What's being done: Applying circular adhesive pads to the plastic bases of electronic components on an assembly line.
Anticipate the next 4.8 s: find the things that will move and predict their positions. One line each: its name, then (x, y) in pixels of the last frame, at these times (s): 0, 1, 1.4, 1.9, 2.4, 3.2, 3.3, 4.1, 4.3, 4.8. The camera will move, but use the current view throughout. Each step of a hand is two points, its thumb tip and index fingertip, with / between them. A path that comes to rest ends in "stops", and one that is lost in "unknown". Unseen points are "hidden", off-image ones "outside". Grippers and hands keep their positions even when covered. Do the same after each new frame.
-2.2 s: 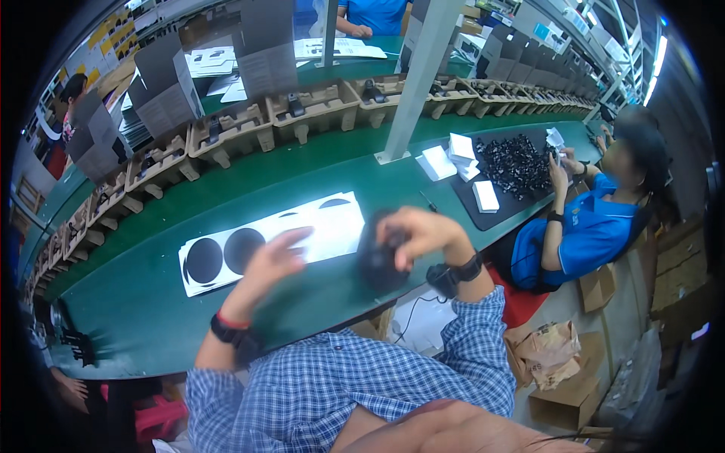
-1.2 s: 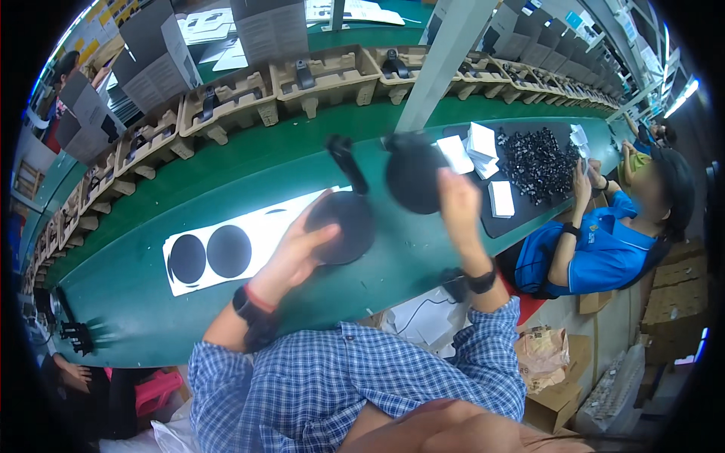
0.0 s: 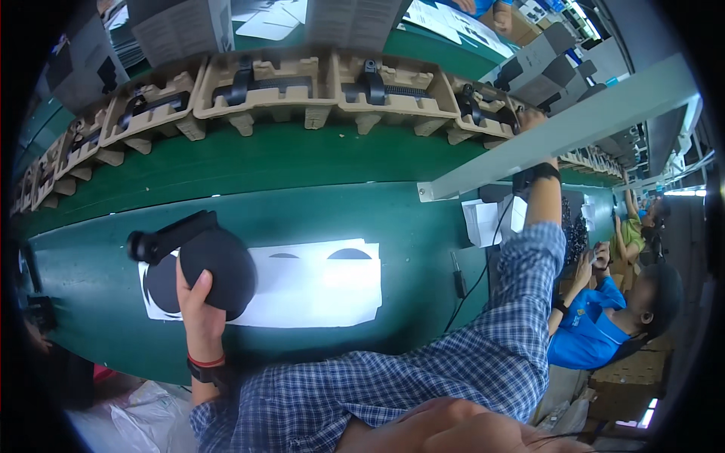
black round-base stand: (214, 271) (410, 82) (391, 95) (343, 123) hidden hidden hidden hidden hidden hidden
black round-base stand: hidden hidden hidden hidden (77, 308) (80, 290) (81, 288) (107, 282) (88, 290) (122, 278)
black round-base stand: hidden hidden hidden hidden (79, 307) (83, 288) (84, 286) (114, 288) stops
black round-base stand: hidden hidden hidden hidden (80, 307) (81, 289) (82, 287) (107, 296) (98, 300) (98, 300)
black round-base stand: hidden hidden hidden hidden (82, 307) (82, 288) (84, 286) (108, 301) (99, 306) (99, 306)
black round-base stand: hidden hidden hidden hidden (84, 306) (84, 287) (86, 285) (111, 305) stops
black circular adhesive pad: (254, 299) (254, 299) (254, 299) (254, 299) (202, 274) (364, 242) (357, 241) (292, 253) (289, 245) (174, 260)
left hand: (203, 272)/(198, 240) (101, 347)/(95, 331) (88, 349)/(81, 333) (125, 330)/(117, 315) (177, 304)/(158, 266) (90, 294)/(76, 282) (90, 292)/(78, 280) (118, 295)/(106, 267) (100, 294)/(87, 279) (99, 263)/(119, 245)
right hand: (526, 118)/(533, 117) (400, 66)/(425, 59) (391, 94)/(410, 74) (327, 113)/(343, 102) (170, 282)/(176, 265) (300, 281)/(305, 273) (295, 279)/(299, 271) (225, 279)/(224, 269) (220, 273)/(220, 266) (133, 258)/(135, 250)

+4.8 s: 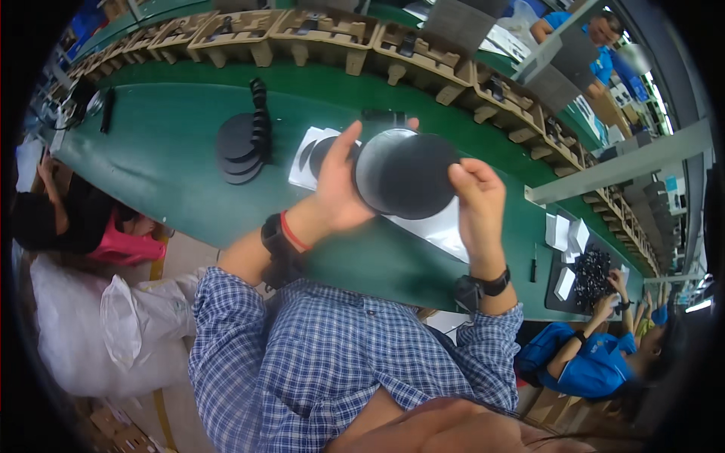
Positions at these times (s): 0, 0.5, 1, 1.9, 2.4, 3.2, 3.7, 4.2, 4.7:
black round-base stand: (387, 170) (401, 178) (406, 181) (410, 183) (420, 181) (575, 120) (567, 132) (563, 137) hidden
left hand: (352, 115)/(414, 123) (374, 132)/(419, 138) (379, 135)/(423, 136) (403, 180)/(429, 143) (406, 155)/(442, 140) (257, 175)/(277, 173) (269, 132)/(287, 128) (283, 143)/(295, 140) (341, 192)/(335, 148)
right hand: (459, 171)/(461, 161) (451, 178)/(451, 172) (445, 178)/(443, 172) (438, 179)/(442, 177) (446, 170)/(466, 177) (578, 105)/(586, 123) (571, 124)/(579, 143) (563, 130)/(567, 126) (394, 147)/(403, 136)

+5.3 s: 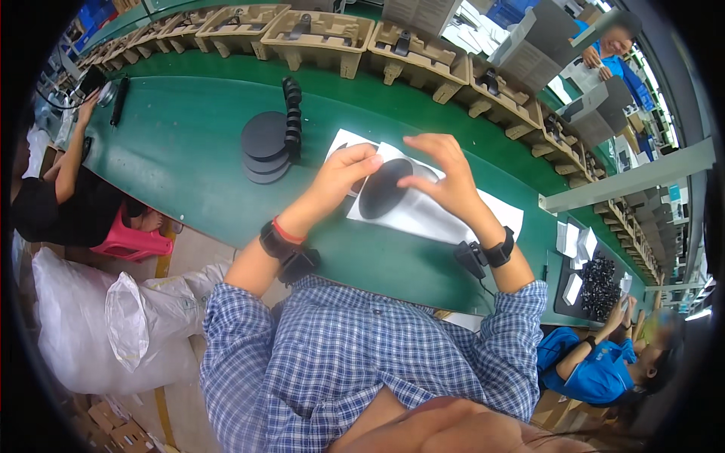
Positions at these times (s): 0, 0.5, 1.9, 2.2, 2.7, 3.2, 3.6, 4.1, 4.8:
black round-base stand: (267, 134) (267, 134) (425, 179) (426, 183) (429, 184) (431, 184) (441, 190) (456, 154) (547, 108)
black circular adhesive pad: (385, 188) (530, 188) (449, 192) (431, 187) (430, 187) (430, 186) (438, 191) (454, 157) hidden
white backing sheet: (436, 210) (407, 243) (392, 268) stops
left hand: (377, 161)/(376, 170) (343, 176)/(328, 180) (402, 123)/(448, 124) (403, 129)/(447, 128) (407, 132)/(449, 130) (419, 143)/(453, 134) (425, 190)/(466, 148) (433, 116)/(461, 130) (313, 207)/(322, 163)
right hand: (403, 182)/(408, 147) (547, 210)/(555, 209) (482, 175)/(478, 174) (468, 174)/(465, 173) (465, 175)/(464, 177) (463, 173)/(462, 174) (468, 174)/(481, 170) (451, 179)/(482, 183) (548, 104)/(561, 117)

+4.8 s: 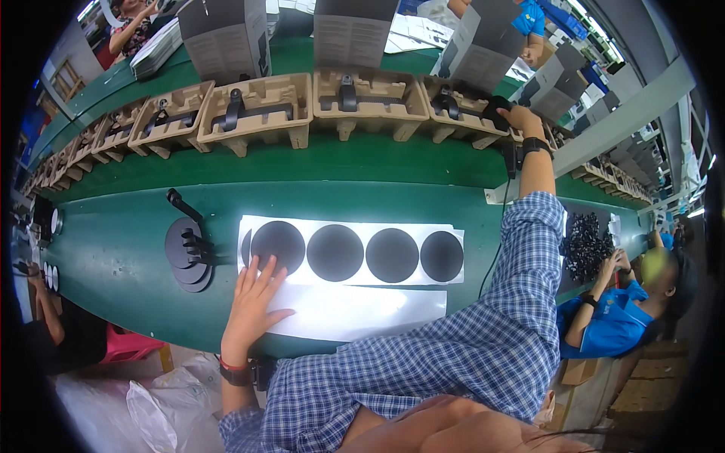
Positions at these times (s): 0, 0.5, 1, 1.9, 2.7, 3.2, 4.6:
black round-base stand: (497, 111) (494, 112) (486, 122) hidden hidden hidden hidden
black round-base stand: (185, 242) (185, 242) (185, 242) (185, 242) (185, 242) (185, 242) (373, 293)
black circular adhesive pad: (442, 256) (442, 256) (442, 256) (442, 256) (443, 248) (507, 249) (428, 251)
white backing sheet: (351, 311) (351, 311) (322, 359) (477, 308) hidden hidden hidden
left hand: (290, 312)/(283, 271) (257, 300)/(267, 276) (239, 338)/(228, 317) (395, 239)/(396, 217) (407, 283)/(415, 234) (408, 297)/(414, 248) (335, 254)/(394, 222)
right hand: (497, 108)/(514, 116) (495, 115)/(503, 113) (477, 133)/(480, 129) (468, 311)/(472, 310) (436, 258)/(440, 244) (527, 271)/(535, 265) (464, 263)/(457, 257)

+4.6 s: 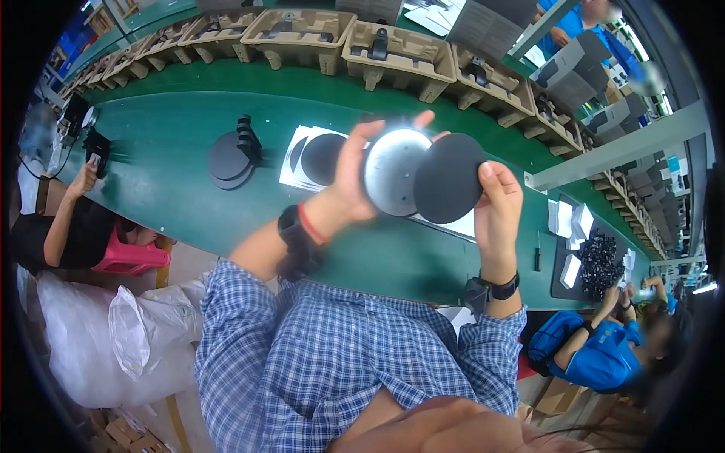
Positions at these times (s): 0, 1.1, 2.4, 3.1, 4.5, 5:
black round-base stand: (399, 171) (423, 189) (426, 194) (552, 87) hidden hidden
black circular adhesive pad: (450, 178) (427, 191) (448, 192) hidden hidden hidden
black circular adhesive pad: (419, 185) (419, 185) (419, 185) (419, 185) (419, 185) (413, 170)
right hand: (486, 169)/(480, 164) (464, 181)/(459, 177) (462, 180)/(475, 171) (556, 82)/(564, 100) (417, 153)/(418, 135) (386, 153)/(384, 140)

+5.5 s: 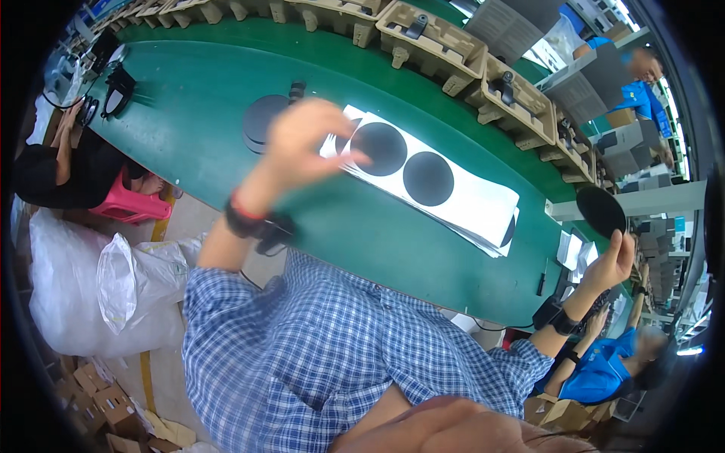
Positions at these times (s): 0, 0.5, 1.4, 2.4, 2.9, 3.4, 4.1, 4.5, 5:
black round-base stand: (266, 118) (283, 125) (481, 223) (481, 233) (491, 212) (602, 208) hidden hidden hidden
black circular adhesive pad: (600, 212) (552, 231) (482, 222) (477, 231) (490, 212) hidden hidden hidden hidden
black circular adhesive pad: (428, 179) (428, 179) (428, 179) (428, 179) (428, 179) (428, 179) (428, 179) (458, 233) (573, 269)
left hand: (362, 160)/(354, 136) (294, 147)/(278, 94) (484, 185)/(517, 178) (485, 251)/(526, 207) (503, 189)/(513, 188) (442, 228)/(452, 211) (430, 248)/(447, 193) (436, 253)/(455, 198) (333, 188)/(302, 177)
right hand: (614, 236)/(617, 234) (572, 259)/(579, 256) (533, 241)/(527, 231) (519, 244)/(532, 240) (491, 241)/(518, 255) (610, 204)/(608, 218) (508, 202)/(508, 194) (475, 243)/(489, 228) (591, 292)/(600, 288)

